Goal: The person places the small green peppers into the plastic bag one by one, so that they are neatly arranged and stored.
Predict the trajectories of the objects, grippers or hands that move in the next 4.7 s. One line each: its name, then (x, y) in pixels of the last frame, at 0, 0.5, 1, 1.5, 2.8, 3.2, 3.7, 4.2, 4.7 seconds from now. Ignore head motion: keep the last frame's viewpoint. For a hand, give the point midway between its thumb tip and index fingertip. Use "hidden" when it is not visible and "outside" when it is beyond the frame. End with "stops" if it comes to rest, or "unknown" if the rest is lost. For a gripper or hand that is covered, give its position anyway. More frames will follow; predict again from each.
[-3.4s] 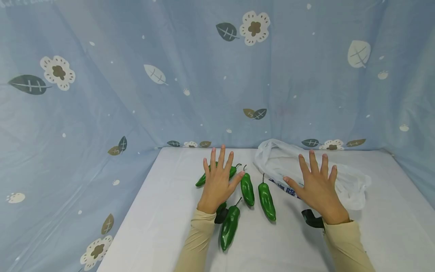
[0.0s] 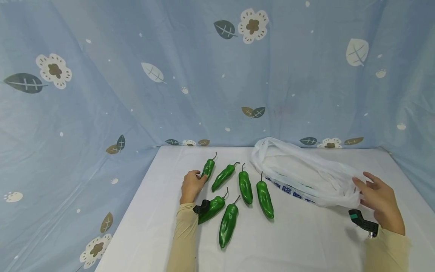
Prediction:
small green pepper: (207, 169) (208, 171) (208, 171) (208, 172) (210, 169) (210, 168) (215, 167) (218, 167) (232, 170)
left hand: (201, 176) (202, 176) (202, 176) (203, 177) (205, 172) (207, 171) (212, 171) (216, 170) (227, 170)
right hand: (365, 175) (363, 178) (357, 181) (356, 181) (355, 179) (353, 180) (344, 177) (340, 183) (340, 183)

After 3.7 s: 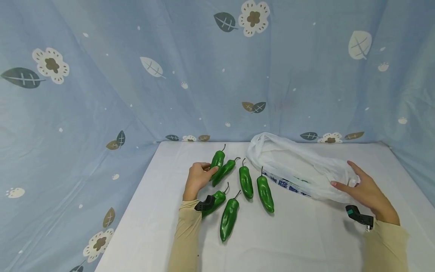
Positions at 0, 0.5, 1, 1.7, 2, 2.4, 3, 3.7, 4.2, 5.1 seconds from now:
small green pepper: (217, 162) (221, 162) (231, 162) (247, 156) (253, 155) (261, 156) (279, 157) (295, 162) (301, 165) (309, 171)
left hand: (213, 167) (217, 166) (228, 166) (242, 160) (249, 160) (258, 160) (276, 161) (293, 167) (299, 170) (306, 175)

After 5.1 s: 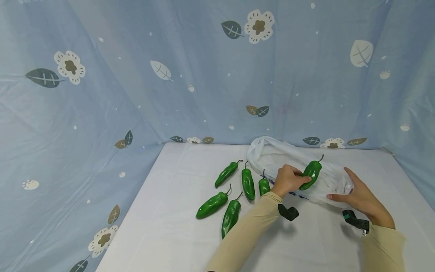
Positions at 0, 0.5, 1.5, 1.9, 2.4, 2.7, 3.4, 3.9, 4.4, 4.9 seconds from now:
small green pepper: (311, 175) (316, 178) (320, 183) (319, 184) stops
left hand: (307, 178) (314, 182) (318, 190) (317, 191) (317, 191) (316, 191) (299, 171) (275, 158) (251, 153) (233, 152)

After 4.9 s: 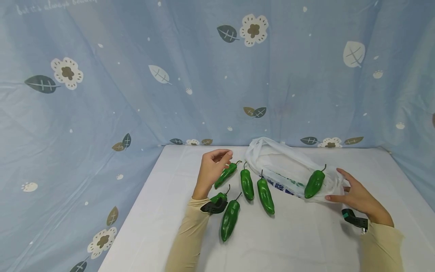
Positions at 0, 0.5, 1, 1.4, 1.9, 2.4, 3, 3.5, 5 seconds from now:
small green pepper: (217, 201) (217, 201) (217, 201) (217, 201) (217, 201) (217, 201) (217, 201) (212, 207) (209, 207)
left hand: (231, 153) (214, 156) (203, 164) (199, 170) (197, 182) (199, 192) (201, 200) (203, 207) (203, 208)

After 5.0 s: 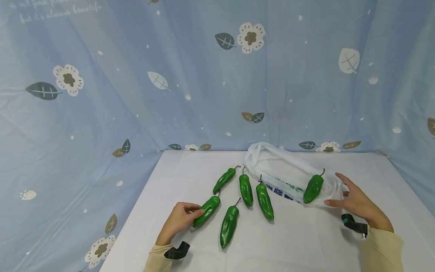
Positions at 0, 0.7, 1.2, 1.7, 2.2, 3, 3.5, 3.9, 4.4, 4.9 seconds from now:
small green pepper: (207, 211) (209, 208) (211, 204) (216, 196) (222, 188) (234, 176) (241, 171) (248, 167) (256, 165) (266, 164)
left hand: (202, 213) (202, 210) (204, 206) (209, 199) (215, 191) (227, 178) (235, 173) (243, 169) (250, 167) (261, 166)

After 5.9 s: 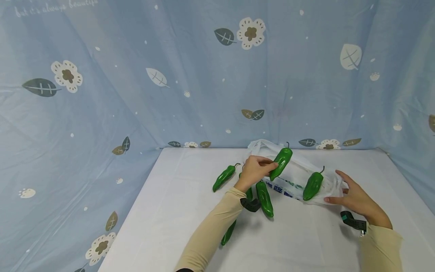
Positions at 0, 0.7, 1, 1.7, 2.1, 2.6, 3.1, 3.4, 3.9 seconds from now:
small green pepper: (281, 163) (288, 164) (291, 166) (295, 169) (296, 171) (298, 172) (300, 174) stops
left hand: (276, 165) (285, 167) (288, 168) (291, 171) (293, 173) (295, 174) (297, 177) (298, 178) (300, 180)

